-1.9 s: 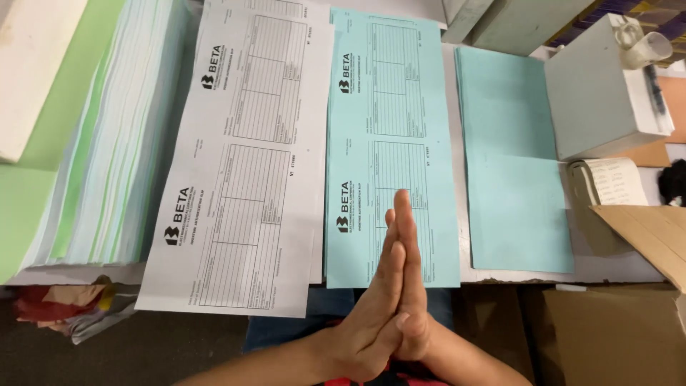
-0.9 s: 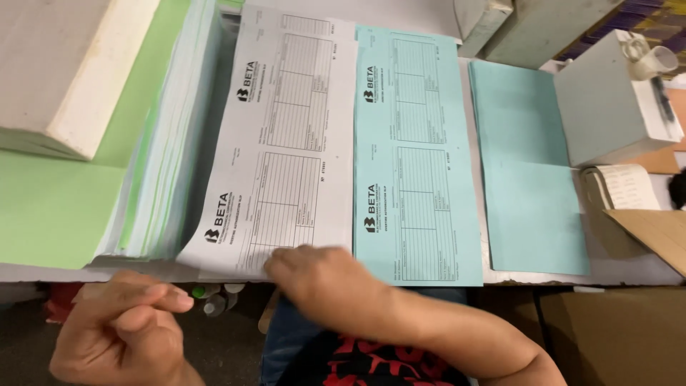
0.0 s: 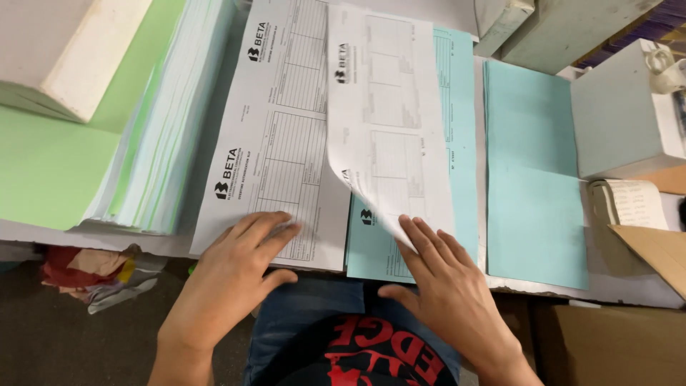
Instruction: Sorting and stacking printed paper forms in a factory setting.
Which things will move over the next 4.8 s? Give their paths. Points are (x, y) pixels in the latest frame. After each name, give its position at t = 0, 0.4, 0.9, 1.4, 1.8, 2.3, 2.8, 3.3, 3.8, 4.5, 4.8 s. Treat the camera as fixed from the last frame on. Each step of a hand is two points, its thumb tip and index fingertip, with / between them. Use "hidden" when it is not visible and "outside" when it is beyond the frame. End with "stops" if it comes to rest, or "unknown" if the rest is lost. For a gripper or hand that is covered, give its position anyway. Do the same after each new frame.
bunch of white and blue forms: (388, 129) (404, 139) (408, 150) (412, 163) (465, 146) (427, 132) (443, 146) (423, 144) (461, 148) (497, 145) (539, 92)
white printed form: (284, 118) (285, 115) (285, 122) (280, 123) (289, 138) (336, 147) (347, 137) (339, 136) hidden hidden hidden
white printed form: hidden hidden hidden hidden hidden (271, 121) (271, 121) (271, 121) (281, 124) (270, 128) (363, 139)
left hand: (294, 276)/(295, 227) (281, 247)/(279, 240) (278, 240)/(266, 237) (280, 244)/(266, 237) (270, 192)/(264, 168) (397, 273)/(401, 253) (409, 261)/(394, 251) (420, 253)/(434, 239) (279, 255)/(281, 245) (223, 186)/(189, 158) (389, 268)/(399, 252)
right hand: (383, 288)/(405, 241) (440, 258)/(427, 243) (436, 251)/(445, 242) (461, 235)/(460, 243) (519, 188)/(547, 162) (427, 242)/(409, 224) (418, 269)/(416, 243) (432, 243)/(424, 220) (492, 220)/(515, 194) (538, 197)/(546, 184) (613, 175)/(593, 141)

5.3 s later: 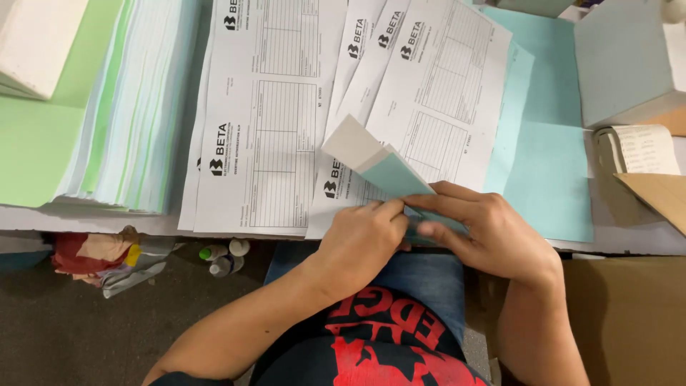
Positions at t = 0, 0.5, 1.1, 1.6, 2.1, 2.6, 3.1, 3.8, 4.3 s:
bunch of white and blue forms: (429, 118) (423, 124) (490, 105) (560, 68) (416, 63) (445, 43) (371, 98) (501, 88) (510, 82)
white printed form: (268, 86) (268, 86) (262, 102) (302, 80) (329, 165) (354, 105) (326, 197) hidden hidden
white printed form: hidden hidden hidden (256, 120) (256, 120) (256, 120) (256, 120) (266, 109) (269, 109)
left hand: (399, 239)/(395, 236) (350, 242)/(364, 228) (258, 246)/(240, 236) (305, 209)/(346, 159) (393, 253)/(402, 238) (392, 239)/(399, 215) (412, 230)/(398, 214) (269, 247)/(269, 234) (259, 218)/(245, 211)
right hand: (421, 230)/(411, 196) (445, 209)/(451, 193) (553, 168)/(548, 152) (630, 150)/(639, 121) (436, 182)/(431, 173) (523, 75)/(496, 59) (441, 227)/(434, 195) (545, 169)/(566, 157) (560, 167)/(579, 155)

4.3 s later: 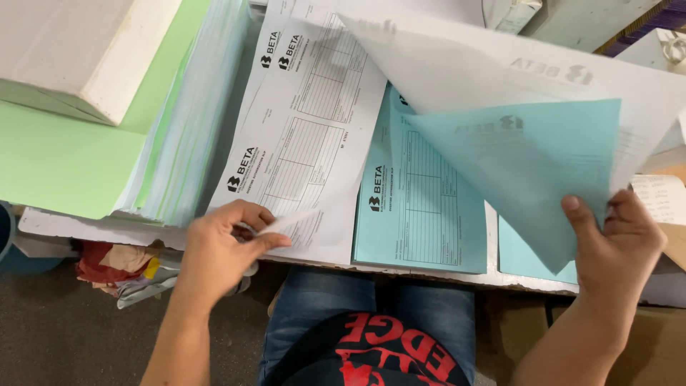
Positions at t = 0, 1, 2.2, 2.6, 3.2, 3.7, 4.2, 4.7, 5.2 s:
bunch of white and blue forms: (520, 123) (417, 126) (438, 125) (534, 113) (520, 126) (533, 106) (417, 105) (406, 126) (409, 133)
white printed form: (305, 134) (379, 213) hidden hidden hidden hidden hidden hidden hidden
white printed form: hidden (304, 123) (304, 123) (312, 134) (313, 132) (273, 119) (372, 216) (351, 212) (347, 214)
left hand: (282, 232)/(269, 225) (422, 250)/(421, 242) (308, 252)/(346, 204) (253, 196)/(229, 185) (275, 241)/(276, 226) (203, 172)/(153, 130) (415, 248)/(417, 236) (426, 241)/(420, 239) (425, 241)/(416, 241)
right hand: (567, 203)/(585, 194) (475, 219)/(438, 203) (498, 213)/(507, 202) (592, 170)/(643, 132) (575, 169)/(581, 152) (600, 155)/(601, 130) (476, 203)/(456, 197) (449, 236)/(436, 206) (442, 253)/(437, 214)

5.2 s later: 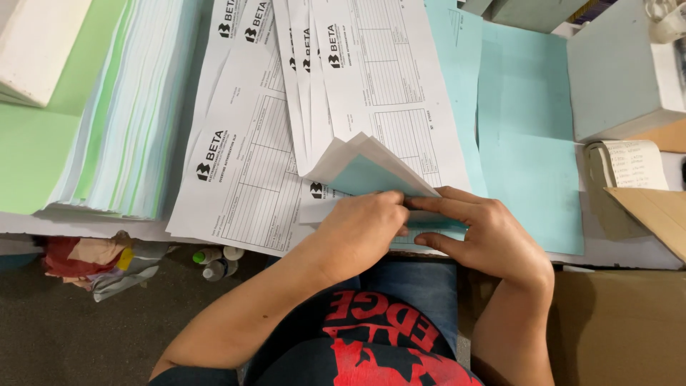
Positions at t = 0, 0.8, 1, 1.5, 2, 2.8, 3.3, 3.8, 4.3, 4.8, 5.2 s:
bunch of white and blue forms: (381, 113) (481, 97) (541, 42) (381, 66) (375, 110) (454, 100) (453, 98) (460, 85) (363, 17) (381, 116) (386, 116)
white printed form: (249, 118) (268, 119) (294, 95) (366, 192) (328, 202) hidden hidden hidden hidden hidden hidden
white printed form: hidden hidden hidden (235, 100) (235, 100) (235, 100) (246, 93) (268, 105) (369, 157) (338, 191) (326, 196)
left hand: (403, 228)/(394, 228) (228, 207)/(228, 192) (285, 197)/(275, 149) (394, 251)/(400, 229) (389, 237)/(388, 237) (257, 250)/(258, 231) (249, 235)/(242, 227) (212, 172)/(210, 157) (383, 239)/(389, 220) (397, 219)/(398, 218) (403, 220)/(400, 208)
right hand: (419, 240)/(413, 200) (550, 146)/(584, 125) (637, 84)/(662, 88) (428, 161)/(418, 159) (425, 235)/(421, 211) (513, 177)/(533, 179) (501, 175)/(522, 173) (517, 148)/(569, 101) (463, 129)/(457, 123) (432, 204)/(416, 192) (423, 214)/(422, 199)

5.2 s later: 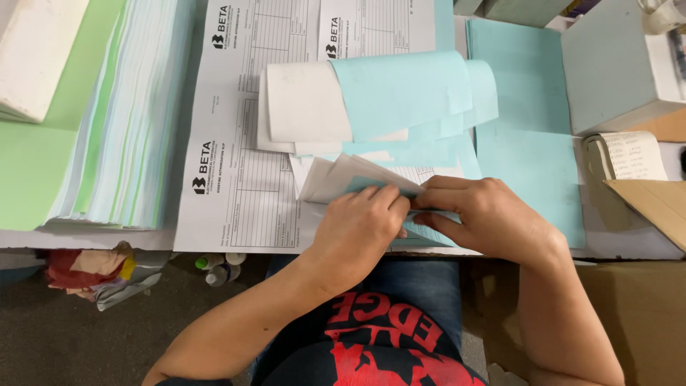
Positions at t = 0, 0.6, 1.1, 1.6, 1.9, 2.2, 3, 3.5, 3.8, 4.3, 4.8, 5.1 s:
bunch of white and blue forms: (381, 123) (403, 99) (427, 91) outside (361, 102) (360, 109) (457, 92) (467, 91) (524, 25) (339, 60) (352, 97) (356, 103)
white printed form: (236, 118) (238, 115) (254, 125) (337, 107) (348, 212) (330, 200) hidden hidden hidden hidden hidden hidden
white printed form: hidden hidden hidden (221, 122) (221, 122) (221, 122) (250, 109) (251, 117) (213, 98) (352, 200) (359, 192) (352, 192)
left hand: (400, 229)/(396, 217) (256, 253)/(259, 240) (235, 226)/(233, 216) (382, 241)/(403, 209) (395, 254)/(395, 246) (394, 233)/(395, 231) (246, 248)/(246, 238) (243, 230)/(227, 229) (166, 170)/(106, 123) (385, 242)/(393, 225) (387, 241)/(389, 234) (390, 236)/(390, 231)
right hand: (420, 223)/(418, 208) (475, 178)/(449, 162) (496, 145)/(481, 125) (559, 99)/(545, 65) (432, 212)/(410, 200) (425, 224)/(412, 200) (501, 178)/(539, 139) (515, 162)/(519, 139) (601, 87)/(596, 58) (446, 192)/(439, 189) (447, 202)/(424, 180) (453, 200)/(433, 177)

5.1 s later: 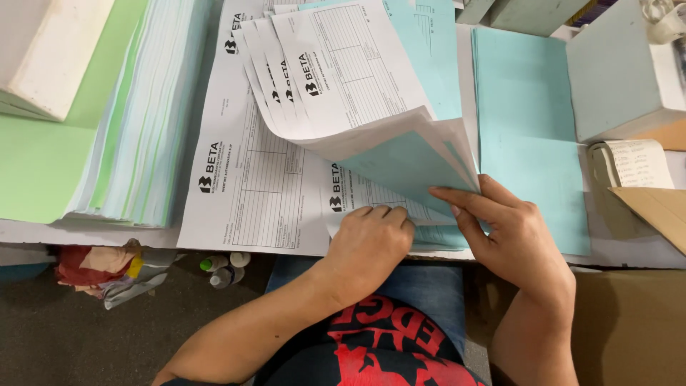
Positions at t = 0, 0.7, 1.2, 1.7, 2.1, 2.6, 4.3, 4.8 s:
bunch of white and blue forms: (364, 113) (365, 118) (501, 90) (471, 90) (508, 53) (374, 40) (363, 85) hidden
white printed form: (241, 145) (241, 145) (241, 145) (265, 121) (272, 122) (374, 189) hidden hidden
left hand: (396, 243)/(396, 237) (415, 234)/(415, 227) (269, 269)/(272, 232) (249, 244)/(243, 244) (221, 210)/(214, 196) (393, 246)/(401, 227) (239, 98)/(165, 40) (200, 86)/(97, 25)
right hand: (458, 208)/(439, 186) (433, 248)/(433, 210) (549, 172)/(605, 136) (536, 157)/(538, 148) (575, 111)/(581, 82) (460, 177)/(457, 176) (448, 175)/(438, 157) unknown

